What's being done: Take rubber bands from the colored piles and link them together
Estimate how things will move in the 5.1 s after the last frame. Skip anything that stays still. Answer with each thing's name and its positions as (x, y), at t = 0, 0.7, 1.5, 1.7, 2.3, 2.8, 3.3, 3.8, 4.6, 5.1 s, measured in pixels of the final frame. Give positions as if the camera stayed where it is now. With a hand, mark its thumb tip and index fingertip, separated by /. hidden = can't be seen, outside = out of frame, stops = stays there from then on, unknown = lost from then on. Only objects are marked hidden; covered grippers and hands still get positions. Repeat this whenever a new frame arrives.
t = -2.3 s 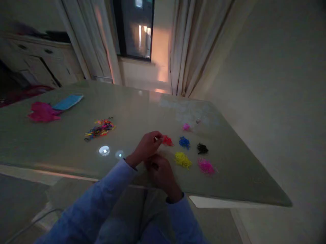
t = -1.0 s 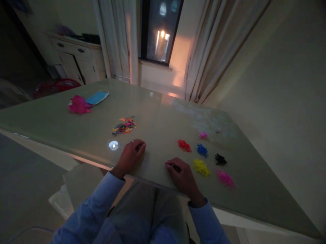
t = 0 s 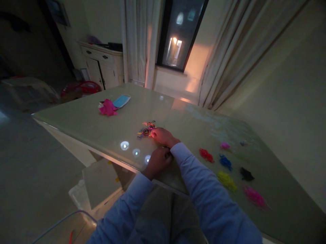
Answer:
blue rubber band: hidden (169, 135) (207, 156) (216, 157) hidden hidden hidden hidden hidden hidden
left hand: (170, 156)/(171, 158) (170, 153)/(172, 155) (172, 153)/(170, 155) (172, 153)/(170, 154) (172, 153)/(170, 154) (172, 153)/(170, 155) (169, 150)/(167, 152) (136, 138)/(137, 136) (138, 135)/(137, 136) (142, 134)/(140, 134)
right hand: (154, 135)/(152, 138) (168, 137)/(168, 140) (208, 156)/(207, 157) (215, 156)/(213, 156) (219, 158)/(215, 158) (209, 162)/(205, 161) (196, 170)/(193, 171) (195, 172)/(191, 173) stops

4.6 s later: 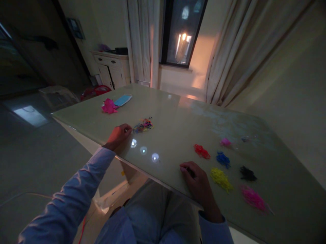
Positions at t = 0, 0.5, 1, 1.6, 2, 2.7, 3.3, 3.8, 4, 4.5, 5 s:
blue rubber band: (133, 129) (135, 128) (166, 140) (227, 156) hidden hidden hidden hidden hidden hidden hidden
left hand: (131, 130)/(132, 131) (134, 129)/(133, 129) (166, 144)/(163, 141) (228, 157)/(223, 155) (227, 157)/(229, 159) (223, 157)/(225, 159) (168, 148)/(168, 149) (164, 148)/(166, 149) (161, 147)/(164, 146) (162, 150)/(163, 151) (162, 149)/(165, 149)
right hand: (183, 167)/(180, 168) (183, 168)/(180, 168) (183, 169)/(180, 169) (182, 171)/(180, 171) (179, 170)/(176, 167) (179, 172)/(175, 168) (182, 169)/(178, 169) (169, 150)/(166, 146) (156, 132)/(153, 131) (148, 129)/(146, 132) (152, 126)/(149, 128)

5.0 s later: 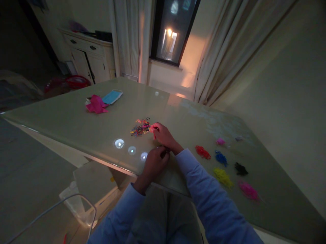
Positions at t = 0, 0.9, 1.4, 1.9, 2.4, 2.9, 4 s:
yellow rubber band: (150, 127) (218, 167) (233, 177) (230, 179) hidden hidden hidden
left hand: (166, 154)/(170, 154) (170, 152)/(167, 151) (169, 152)/(166, 150) (169, 152)/(166, 150) (170, 151)/(167, 150) (164, 146)/(164, 145) (135, 134)/(134, 135)
right hand: (153, 129)/(150, 131) (220, 171)/(218, 168) (237, 179)/(235, 177) (234, 182)/(229, 178) (202, 172)/(197, 171) (193, 170)/(188, 169) (192, 171)/(187, 170)

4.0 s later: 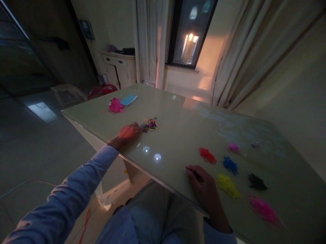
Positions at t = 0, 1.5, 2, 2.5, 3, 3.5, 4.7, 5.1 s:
blue rubber band: hidden (171, 138) (234, 159) hidden hidden hidden hidden hidden
blue rubber band: hidden hidden hidden hidden hidden hidden (157, 125) (167, 128)
left hand: (141, 131)/(141, 132) (170, 138)/(167, 142) (234, 158)/(229, 160) (231, 159)/(231, 163) (206, 154)/(205, 155) (170, 152)/(172, 149) (170, 154)/(171, 156) (170, 152)/(171, 155)
right hand: (189, 170)/(185, 169) (188, 171)/(184, 171) (188, 173)/(182, 171) (185, 174)/(180, 170) (187, 172)/(182, 169) (188, 165)/(185, 165) (159, 126)/(157, 127) (167, 130)/(167, 131)

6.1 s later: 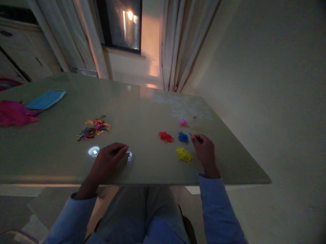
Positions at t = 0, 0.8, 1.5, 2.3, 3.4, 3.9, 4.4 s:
left hand: (128, 148)/(128, 150) (127, 146)/(127, 149) (77, 137)/(80, 133) (74, 134)/(78, 134) (176, 143)/(176, 145) (182, 150)/(183, 155) (181, 146)/(184, 147)
right hand: (192, 136)/(191, 138) (168, 149)/(164, 149) (144, 162)/(141, 164) (145, 162)/(142, 163) (145, 161)/(139, 160) unknown

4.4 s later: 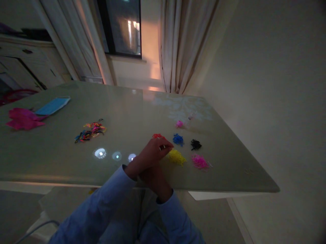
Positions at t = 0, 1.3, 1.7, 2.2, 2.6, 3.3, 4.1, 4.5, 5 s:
yellow rubber band: hidden hidden hidden (117, 135) (126, 142) (154, 151) (176, 159) (180, 157) hidden
left hand: (172, 148)/(175, 149) (116, 148)/(120, 148) (115, 148)/(120, 148) (113, 147)/(118, 148) (113, 147)/(117, 147) stops
right hand: (138, 165)/(130, 159) (111, 127)/(108, 127) (108, 128)/(110, 131) (117, 136)/(117, 138) (124, 144)/(127, 147) (154, 154)/(155, 154) (178, 159)/(180, 160) (182, 156)/(182, 158) (160, 160)/(159, 161)

